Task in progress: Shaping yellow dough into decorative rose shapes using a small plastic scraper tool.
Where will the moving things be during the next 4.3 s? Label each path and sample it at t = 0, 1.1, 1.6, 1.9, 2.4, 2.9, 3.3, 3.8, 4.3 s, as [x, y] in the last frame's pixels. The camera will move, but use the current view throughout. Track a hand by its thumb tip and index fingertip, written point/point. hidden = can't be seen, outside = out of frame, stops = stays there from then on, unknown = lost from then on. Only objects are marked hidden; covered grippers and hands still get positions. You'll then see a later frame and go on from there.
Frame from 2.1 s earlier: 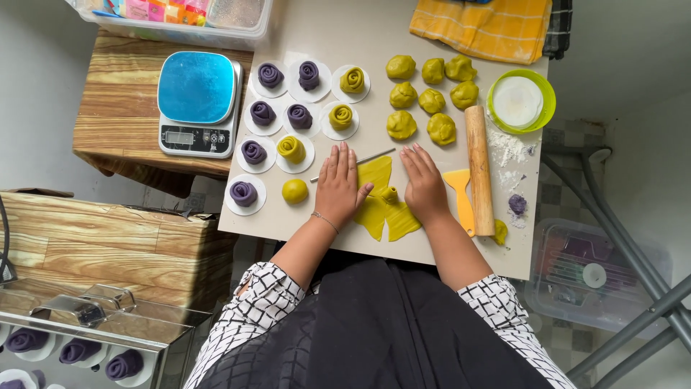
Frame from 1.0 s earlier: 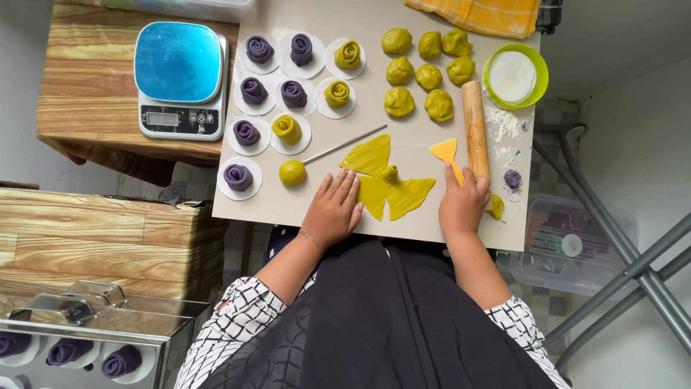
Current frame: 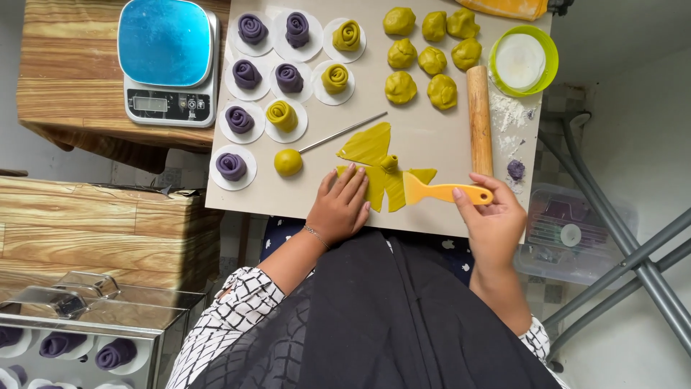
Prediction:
yellow-orange plastic scraper: [441, 191] [402, 200] [400, 196] [399, 191] [399, 185] [418, 199] [408, 202] [404, 197] [404, 194]
right hand: [457, 190]/[473, 173] [413, 190]/[405, 188] [414, 186]/[406, 184] [413, 180]/[407, 180] [413, 173]/[407, 173] [435, 187]/[425, 187] [424, 189]/[416, 191] [419, 185]/[411, 186] [417, 183]/[408, 184]

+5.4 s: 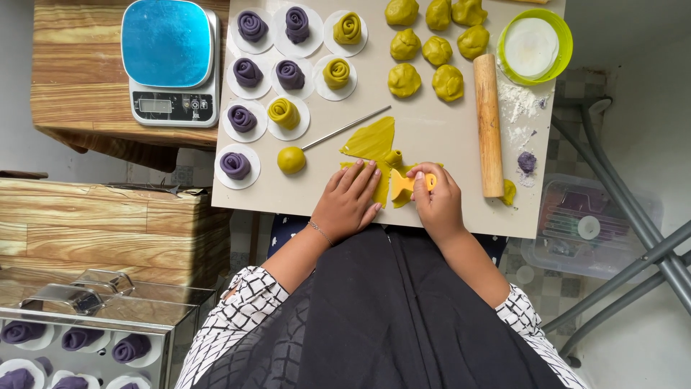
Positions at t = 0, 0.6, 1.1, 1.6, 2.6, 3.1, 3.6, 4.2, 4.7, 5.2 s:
yellow-orange plastic scraper: [407, 184] [398, 183] [437, 189] [432, 187] [365, 147] [368, 149] [375, 153] [378, 154] [413, 138] [453, 149]
left hand: [380, 205]/[380, 171] [383, 204]/[385, 172] [387, 203]/[389, 172] [388, 204]/[392, 174] [366, 198]/[366, 176] [367, 198]/[366, 176] [368, 198]/[366, 177] [368, 198]/[367, 178] [368, 198]/[367, 176] [376, 196]/[377, 167]
right hand: [422, 175]/[415, 173] [405, 174]/[400, 171] [454, 176]/[445, 179] [454, 174]/[442, 177] [373, 147]/[372, 142] [378, 146]/[380, 144] [387, 150]/[391, 153] [390, 152]/[393, 156] [426, 141]/[431, 142] [457, 174]/[454, 165]

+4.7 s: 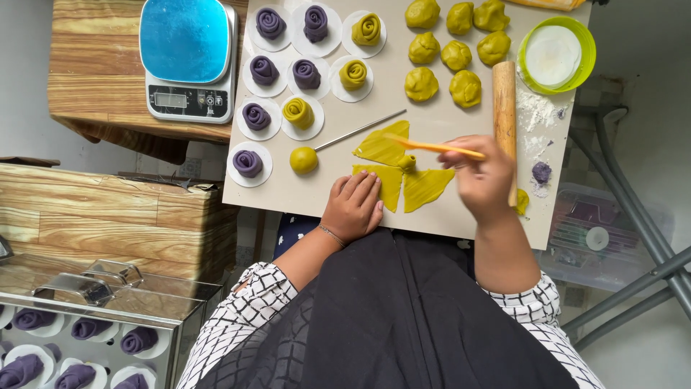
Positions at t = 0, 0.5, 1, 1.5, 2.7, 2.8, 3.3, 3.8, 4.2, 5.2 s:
yellow-orange plastic scraper: [432, 147] [470, 159] [475, 166] [482, 172] [479, 171] [480, 170] [483, 173] [479, 177] [478, 177] [467, 205]
left hand: [381, 203]/[381, 181] [389, 202]/[391, 172] [395, 202]/[392, 170] [397, 196]/[381, 158] [398, 188]/[377, 148] [398, 187]/[376, 147] [386, 179]/[365, 149] [388, 182]/[368, 150] [389, 182]/[365, 149] [407, 213]/[412, 193]
right hand: [445, 151]/[450, 152] [473, 184]/[470, 175] [470, 194]/[467, 186] [483, 197]/[480, 186] [470, 197]/[476, 188] [472, 195]/[477, 188] [476, 196]/[484, 188] [475, 198]/[486, 188] [476, 201]/[491, 187] [480, 230]/[482, 215]

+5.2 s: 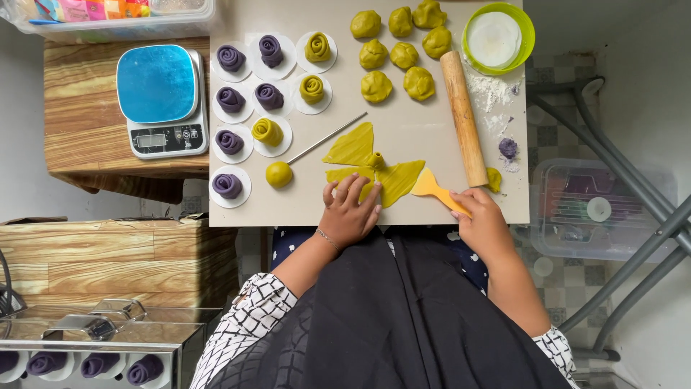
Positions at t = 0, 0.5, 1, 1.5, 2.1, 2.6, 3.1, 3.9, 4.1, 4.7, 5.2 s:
yellow-orange plastic scraper: [437, 190] [435, 188] [433, 182] [425, 188] [420, 190] [409, 205] [410, 207] [409, 203] [409, 201] [415, 196] [423, 204]
left hand: [378, 207]/[380, 187] [377, 207]/[378, 186] [377, 207]/[377, 185] [377, 207]/[377, 187] [376, 208]/[376, 187] [375, 207]/[372, 189] [373, 207]/[371, 189] [375, 202]/[373, 178] [376, 203]/[373, 179] [378, 202]/[371, 172] [382, 209]/[379, 182]
right hand: [454, 212]/[453, 198] [455, 210]/[452, 196] [450, 201]/[448, 188] [436, 203]/[431, 190] [429, 204]/[425, 192] [425, 220]/[422, 208] [415, 221]/[418, 206] [409, 211]/[413, 196] [409, 208]/[413, 194] [416, 205]/[419, 190] [430, 220]/[433, 204]

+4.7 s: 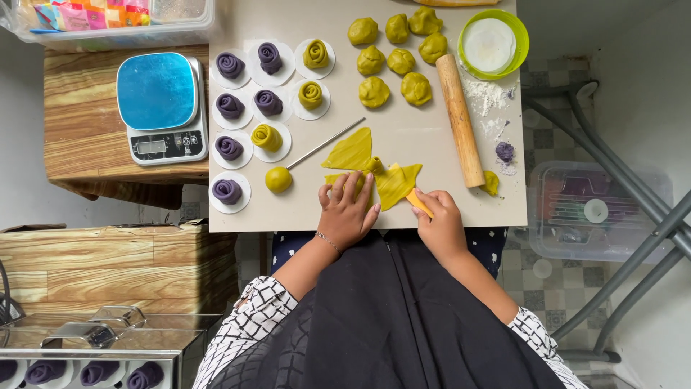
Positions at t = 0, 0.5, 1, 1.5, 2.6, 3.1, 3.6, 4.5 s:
yellow-orange plastic scraper: [415, 199] [427, 208] [441, 190] [445, 192] [421, 174] stops
flat yellow dough petal: [396, 184] [399, 183] [401, 182] [407, 179] [397, 177] [393, 178] [387, 171] [381, 168]
left hand: [378, 205]/[371, 176] [382, 212]/[379, 186] [388, 213]/[387, 190] [410, 200]/[397, 184] [402, 183]/[400, 184] [382, 193]/[382, 194] [373, 178]/[374, 177] [359, 176]/[357, 171]
right hand: [416, 208]/[418, 193] [430, 223]/[432, 207] [434, 202]/[439, 187] [434, 199]/[440, 182] [409, 179]/[404, 172] [409, 173]/[403, 169] [394, 164]/[392, 158] [392, 158]/[391, 145]

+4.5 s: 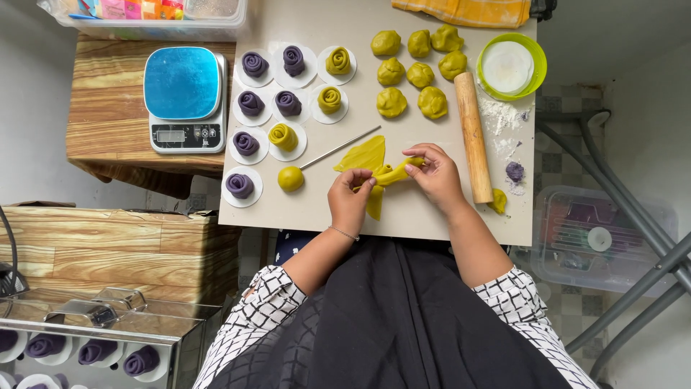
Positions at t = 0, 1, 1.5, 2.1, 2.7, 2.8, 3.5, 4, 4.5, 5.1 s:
flat yellow dough petal: [395, 174] [390, 163] [390, 162] [390, 163] [392, 163] [392, 163] [393, 163] [392, 160] [386, 170] [387, 167]
left hand: [372, 180]/[370, 175] [381, 176]/[379, 163] [372, 165]/[382, 160] [376, 163]/[375, 149] [380, 169]/[387, 148] [383, 171]/[389, 149] [377, 168]/[386, 142] [383, 160]/[396, 166] [379, 161]/[383, 159] [371, 166]/[375, 163]
right hand: [406, 165]/[406, 152] [395, 149]/[398, 137] [397, 147]/[400, 138] [398, 149]/[400, 142] [401, 147]/[403, 141] [402, 147]/[404, 142] [406, 146]/[402, 141] [406, 147]/[403, 141] [407, 159]/[403, 150] [386, 179]/[389, 159]

